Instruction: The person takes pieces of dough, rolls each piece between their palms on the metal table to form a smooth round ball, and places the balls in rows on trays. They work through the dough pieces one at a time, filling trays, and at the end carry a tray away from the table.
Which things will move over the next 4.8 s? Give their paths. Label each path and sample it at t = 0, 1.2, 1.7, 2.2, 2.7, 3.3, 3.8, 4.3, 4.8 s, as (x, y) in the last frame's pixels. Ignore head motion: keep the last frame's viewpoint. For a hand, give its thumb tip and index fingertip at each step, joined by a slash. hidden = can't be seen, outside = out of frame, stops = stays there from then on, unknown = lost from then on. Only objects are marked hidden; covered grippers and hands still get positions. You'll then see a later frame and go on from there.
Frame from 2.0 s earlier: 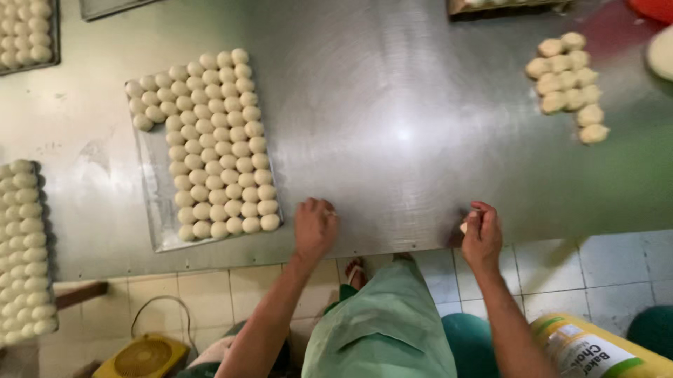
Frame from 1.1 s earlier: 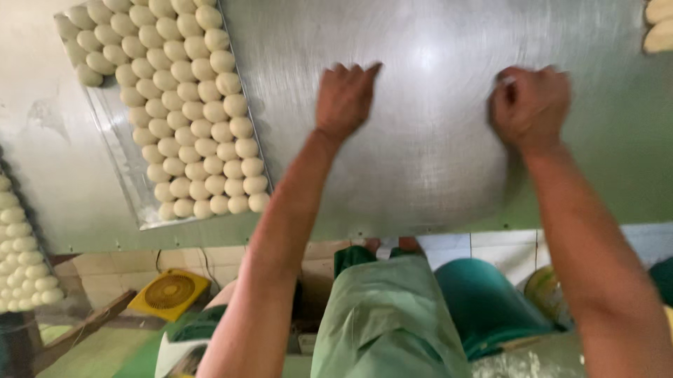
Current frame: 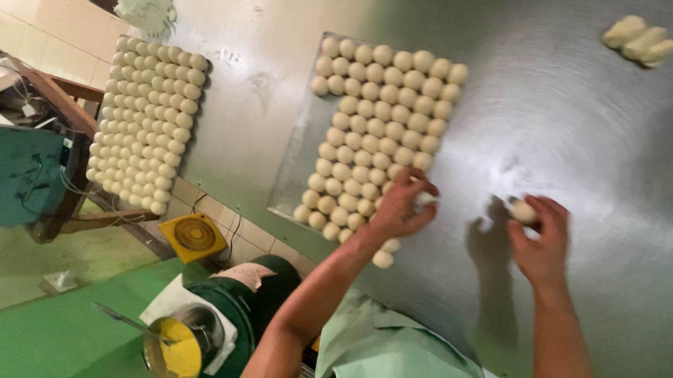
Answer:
dough ball: hidden hidden (495, 257) hidden hidden hidden (453, 205) (325, 122) (312, 111)
dough ball: hidden outside (491, 309) hidden hidden (641, 246) (628, 275) (335, 118) (327, 113)
left hand: (430, 205)/(435, 191) (455, 264)/(468, 252) (501, 256)/(488, 250) (518, 251)/(531, 247) (528, 241)/(545, 231) (527, 200)/(547, 197) (453, 204)/(458, 196) (327, 134)/(326, 115) (417, 255)/(430, 235)
right hand: (513, 221)/(525, 199) outside (473, 299)/(498, 277) (566, 275)/(572, 277) (587, 280)/(591, 276) (624, 243)/(629, 241) (610, 272)/(620, 266) (333, 127)/(336, 113) (601, 307)/(613, 306)

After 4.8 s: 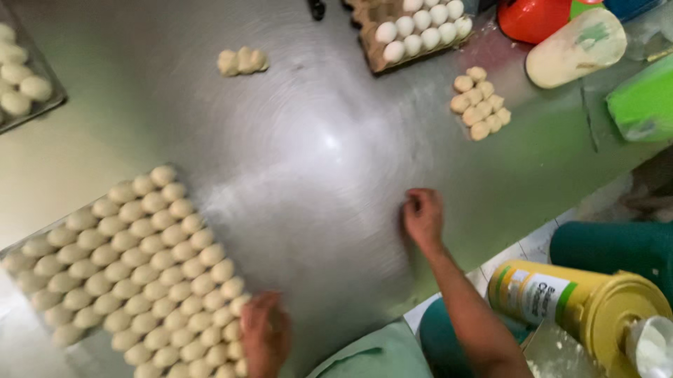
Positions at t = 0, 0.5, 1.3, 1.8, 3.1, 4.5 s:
dough ball: hidden (475, 151) hidden hidden (256, 271) (81, 349)
dough ball: hidden (468, 137) hidden hidden (311, 216) (99, 334)
left hand: (295, 308)/(283, 288) (321, 280)/(321, 267) (371, 239)/(370, 227) (362, 240)/(359, 222) (260, 266)/(254, 256) (311, 279)/(306, 264)
right hand: (409, 197)/(411, 191) (459, 144)/(467, 142) (383, 219)/(383, 216) (386, 216)/(387, 213) (322, 219)/(309, 200) (465, 117)/(472, 114)

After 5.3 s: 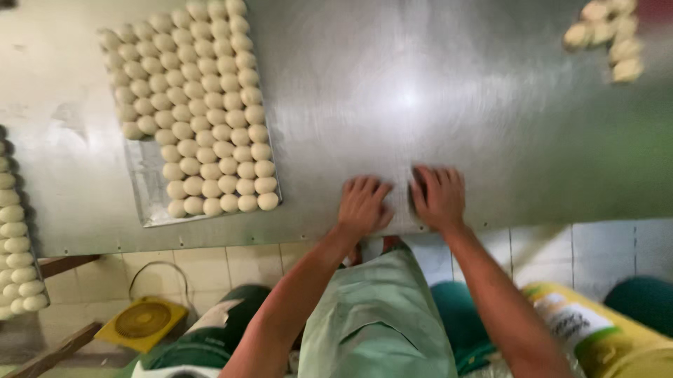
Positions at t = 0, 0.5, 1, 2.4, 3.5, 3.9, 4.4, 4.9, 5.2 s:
dough ball: hidden hidden hidden (154, 149) (128, 150) stops
dough ball: hidden hidden hidden (162, 144) (145, 147) stops
left hand: (383, 205)/(389, 183) (352, 176)/(362, 159) (344, 145)/(350, 130) (177, 157)/(164, 140) (353, 170)/(353, 161) (327, 176)/(323, 182) (347, 132)/(349, 117) (357, 116)/(361, 103) (367, 166)/(376, 150)
right hand: (422, 183)/(425, 170) (471, 171)/(475, 159) (479, 156)/(482, 150) (181, 156)/(179, 139) (515, 121)/(522, 128) (450, 190)/(464, 177) (484, 132)/(489, 130) (487, 106)/(489, 107) (443, 165)/(448, 163)

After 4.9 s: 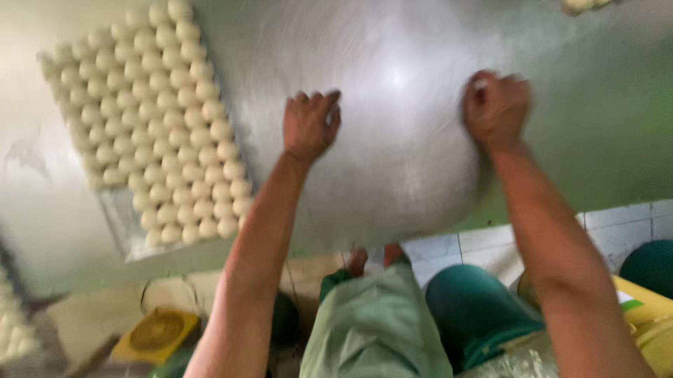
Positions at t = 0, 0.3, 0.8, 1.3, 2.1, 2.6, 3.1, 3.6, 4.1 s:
dough ball: hidden hidden (299, 115) (156, 216) (105, 201) stops
dough ball: hidden hidden (494, 91) (192, 186) (121, 194) stops
dough ball: outside outside outside outside outside (501, 102) hidden hidden hidden
dough ball: outside outside outside outside outside (520, 83) hidden hidden hidden
left hand: (335, 111)/(338, 96) (351, 165)/(357, 147) (306, 113)/(301, 89) (183, 216)/(159, 197) (326, 192)/(322, 166) (332, 171)/(332, 159) (337, 212)/(336, 201) (305, 169)/(309, 146) (306, 131)/(310, 116)
right hand: (475, 81)/(477, 83) (433, 153)/(439, 149) (485, 96)/(490, 89) (227, 182)/(213, 165) (521, 75)/(536, 64) (528, 65)/(510, 79) (451, 187)/(448, 178) (484, 144)/(487, 140) (503, 119)/(504, 113)

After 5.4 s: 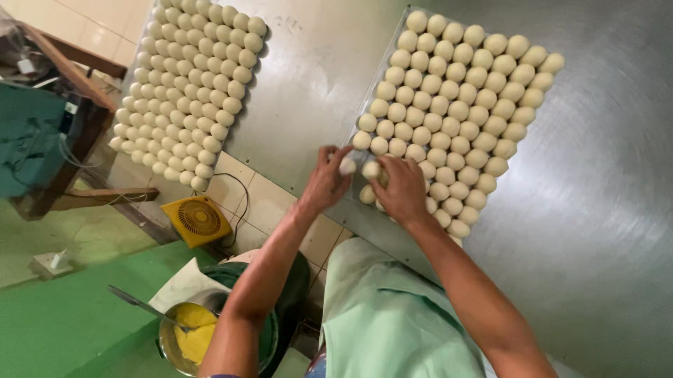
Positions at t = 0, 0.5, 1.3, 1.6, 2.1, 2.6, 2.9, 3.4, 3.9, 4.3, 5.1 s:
metal tray of dough balls: (447, 126) (447, 126) (447, 126) (447, 126) (447, 126) (447, 126) (447, 126) (447, 126) (447, 126) (447, 126) (435, 132)
dough ball: (347, 166) (356, 156) (356, 156) (356, 156) (356, 156) (356, 156) (356, 156) (356, 156) (356, 156) (356, 156) hidden
dough ball: outside outside (622, 284) (495, 244) hidden hidden hidden hidden hidden (520, 233) hidden
dough ball: outside outside (639, 276) (600, 335) (644, 309) hidden hidden hidden outside (615, 249) hidden
left hand: (349, 177)/(351, 148) (420, 209)/(427, 187) (545, 235)/(547, 225) (495, 231)/(492, 230) (555, 215)/(571, 204) (579, 217)/(595, 209) (513, 242)/(540, 230) (560, 181)/(579, 175) (565, 152)/(589, 146) (521, 242)/(529, 230) (351, 125)/(350, 111)
right hand: (374, 182)/(380, 161) (556, 249)/(569, 241) (642, 281)/(617, 268) (609, 320)/(599, 306) (657, 284)/(663, 286) (663, 260)/(666, 259) (641, 325)/(644, 324) outside outside (599, 253)/(616, 243) (438, 193)/(463, 182)

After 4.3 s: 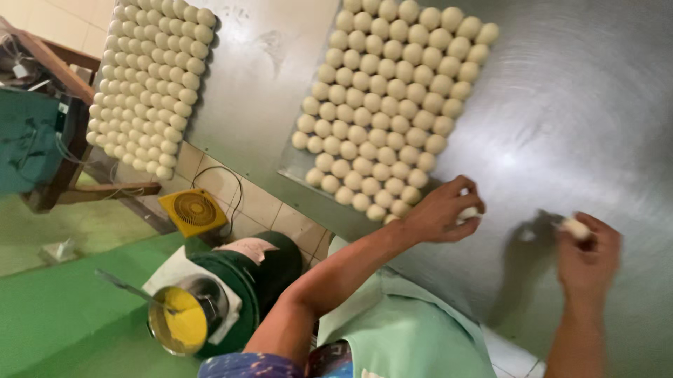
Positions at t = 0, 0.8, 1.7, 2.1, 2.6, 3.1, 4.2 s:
metal tray of dough balls: (387, 107) (385, 113) (516, 185) (643, 241) stops
empty metal baking tray: hidden hidden hidden outside outside outside (272, 340)
left hand: (473, 221)/(480, 209) (305, 109)/(308, 96) (439, 161)/(436, 151) (434, 204)/(447, 193) (403, 224)/(416, 221) (337, 320)/(341, 322) outside
right hand: (563, 232)/(580, 221) (391, 174)/(413, 162) (558, 271)/(570, 277) outside (278, 309)/(288, 315) (265, 356)/(260, 363) (219, 325)/(218, 345)

